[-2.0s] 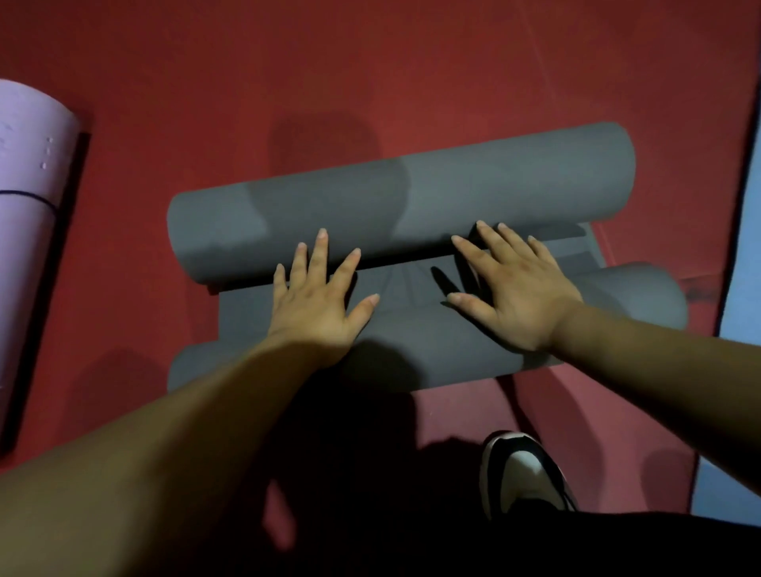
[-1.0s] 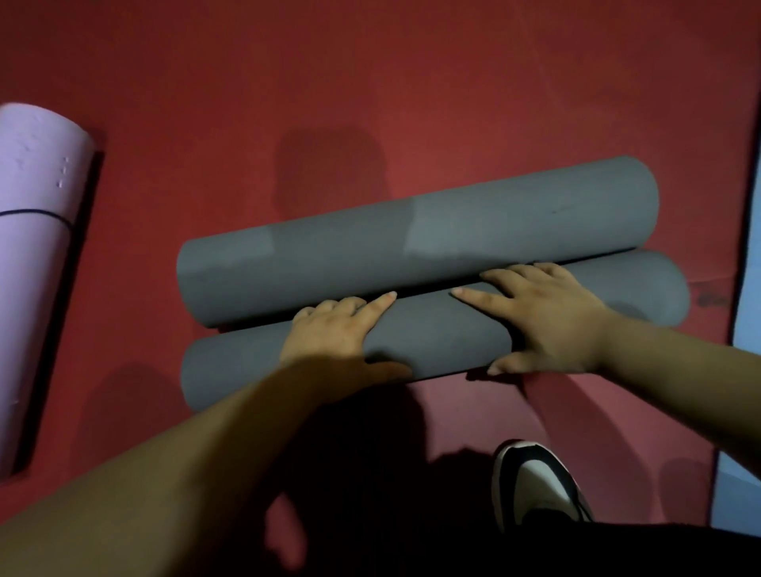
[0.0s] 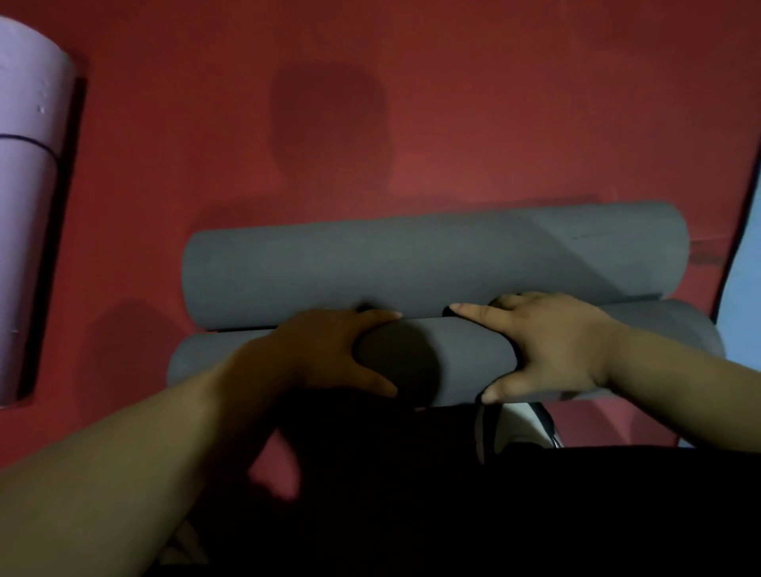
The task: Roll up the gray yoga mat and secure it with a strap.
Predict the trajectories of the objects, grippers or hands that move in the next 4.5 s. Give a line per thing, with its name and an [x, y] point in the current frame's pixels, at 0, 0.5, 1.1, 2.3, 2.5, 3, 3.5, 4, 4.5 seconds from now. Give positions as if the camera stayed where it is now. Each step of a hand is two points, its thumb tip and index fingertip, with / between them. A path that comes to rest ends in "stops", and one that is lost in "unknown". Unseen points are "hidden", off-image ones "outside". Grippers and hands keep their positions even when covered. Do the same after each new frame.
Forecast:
gray yoga mat: [438, 327] [431, 300] [429, 283] [432, 258] [431, 252] [431, 250] [427, 240] [428, 237] [431, 249]
left hand: [391, 391]/[398, 310] [398, 364]/[391, 269] [396, 318]/[387, 238] [384, 240]/[366, 200] [392, 258]/[373, 208] [398, 271]/[375, 211] [395, 241]/[374, 184] [396, 300]/[380, 210] [389, 306]/[379, 215]
right hand: [488, 393]/[455, 298] [473, 348]/[466, 260] [473, 281]/[470, 217] [461, 264]/[473, 193] [460, 242]/[474, 175] [470, 230]/[485, 173] [466, 234]/[479, 179] [467, 275]/[470, 199] [478, 303]/[457, 213]

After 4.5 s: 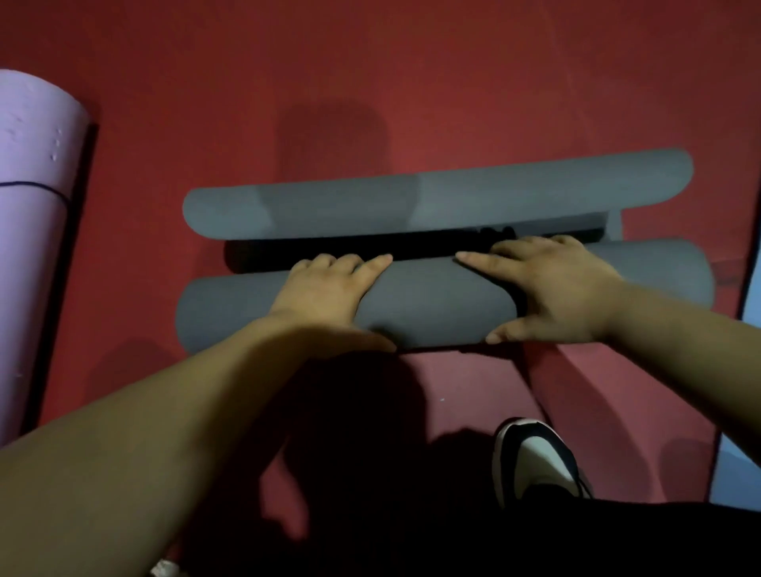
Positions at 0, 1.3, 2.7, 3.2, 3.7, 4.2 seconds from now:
gray yoga mat: [438, 283] [434, 345] [428, 316] [426, 297] [423, 291] [421, 298]
left hand: [397, 343]/[384, 249] [396, 399]/[403, 331] [388, 363]/[406, 286] [388, 348]/[386, 267] [389, 333]/[364, 231] [392, 334]/[379, 244]
right hand: [489, 338]/[463, 246] [486, 371]/[457, 310] [472, 353]/[449, 297] [465, 308]/[452, 263] [461, 313]/[471, 213] [455, 319]/[459, 227]

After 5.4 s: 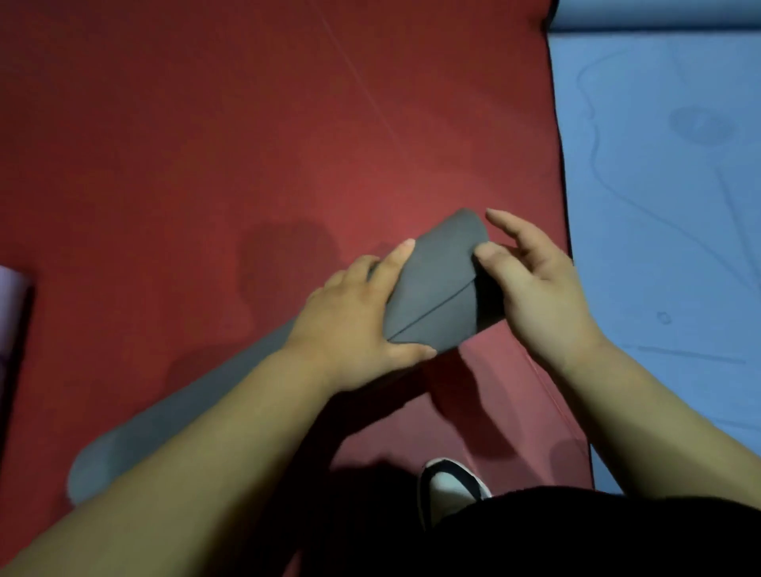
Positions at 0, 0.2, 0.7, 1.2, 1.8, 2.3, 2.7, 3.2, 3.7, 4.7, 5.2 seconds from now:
gray yoga mat: [285, 363] [246, 330] hidden hidden hidden hidden hidden outside outside hidden hidden
left hand: [438, 354]/[407, 233] [324, 346]/[194, 122] unknown
right hand: [477, 251]/[483, 214] [343, 196]/[374, 101] unknown

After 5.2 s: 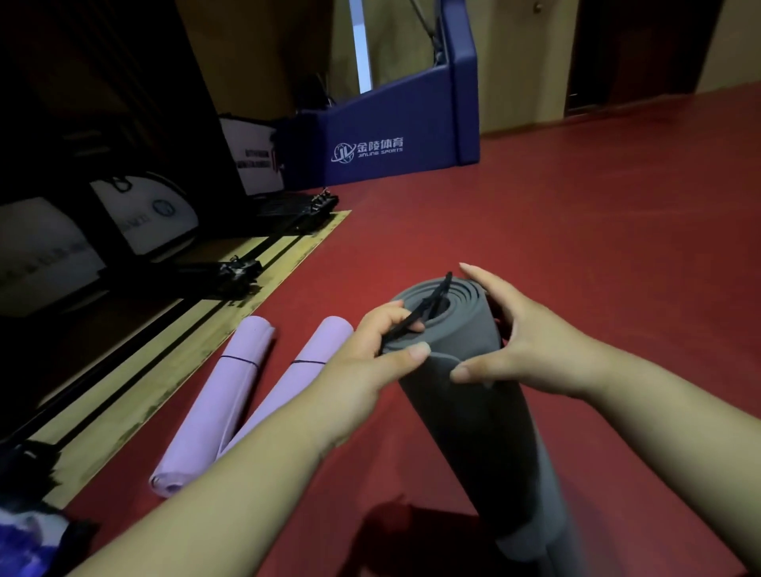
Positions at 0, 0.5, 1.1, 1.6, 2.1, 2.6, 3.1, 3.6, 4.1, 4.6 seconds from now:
gray yoga mat: [487, 434] [427, 409] [427, 414] [437, 408] [439, 401] [435, 398] [424, 394] [416, 389] [411, 388] [408, 395]
black strap loop: [420, 312] [412, 299] [422, 320] [417, 294] [411, 293] [409, 305] [414, 305] [418, 292] [414, 320] [415, 375]
left hand: [427, 351]/[431, 321] [400, 341]/[409, 307] [402, 365]/[421, 340] [413, 368]/[409, 293] [410, 359]/[384, 291] [405, 338]/[386, 295] [385, 331]/[381, 288] [395, 355]/[381, 291] [397, 354]/[364, 279] [397, 432]/[354, 333]
right hand: [455, 385]/[454, 261] [442, 374]/[442, 264] [455, 293]/[449, 286] [452, 295]/[457, 281] [454, 291]/[456, 280] [453, 281]/[450, 274] [430, 343]/[428, 302] [428, 317]/[436, 284] [437, 353]/[458, 306] [446, 421]/[444, 313]

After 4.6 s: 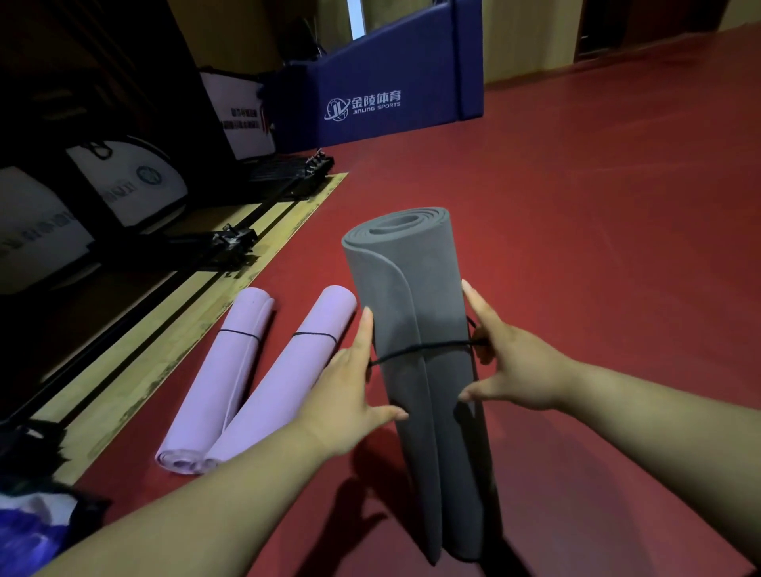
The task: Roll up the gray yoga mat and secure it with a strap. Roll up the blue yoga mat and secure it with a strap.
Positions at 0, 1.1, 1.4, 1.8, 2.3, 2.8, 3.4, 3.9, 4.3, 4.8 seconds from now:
gray yoga mat: [428, 381] [384, 386] [392, 417] [392, 417] [392, 417] [392, 417] [392, 417] [392, 417] hidden hidden
black strap loop: [423, 346] [382, 332] [374, 347] [374, 347] [374, 347] [374, 347] [374, 347] [374, 347] hidden hidden
left hand: [411, 413]/[360, 306] [357, 355]/[324, 283] [417, 384]/[404, 326] [616, 407]/[593, 345] outside outside outside outside/[751, 432] [701, 527]/[702, 506] outside
right hand: [466, 400]/[463, 281] [411, 357]/[432, 299] [476, 397]/[478, 345] [735, 406]/[723, 353] outside outside outside outside outside outside

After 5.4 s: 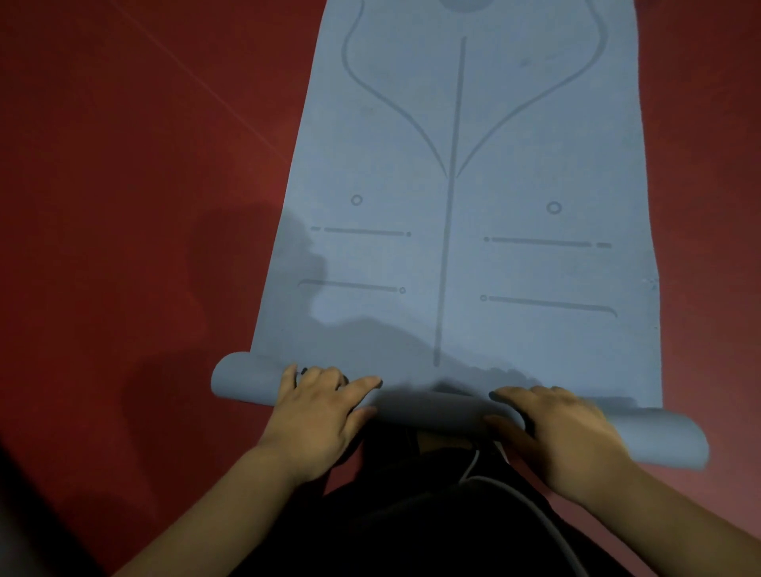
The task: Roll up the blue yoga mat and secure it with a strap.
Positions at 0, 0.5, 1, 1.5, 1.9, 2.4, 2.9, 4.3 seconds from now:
blue yoga mat: [452, 196] [450, 197] [452, 191] [450, 188] [454, 183] [448, 185] [447, 179] [447, 174]
left hand: [370, 403]/[375, 375] [376, 385]/[381, 365] [381, 369]/[382, 353] [388, 394]/[391, 365] [392, 366]/[395, 337] [384, 375]/[389, 341] [386, 361]/[389, 329] [387, 358]/[392, 315]
right hand: [496, 414]/[493, 395] [501, 401]/[492, 386] [493, 393]/[494, 379] [491, 378]/[486, 372] [495, 390]/[480, 368] [491, 377]/[478, 358] [485, 375]/[474, 352] [488, 351]/[484, 323]

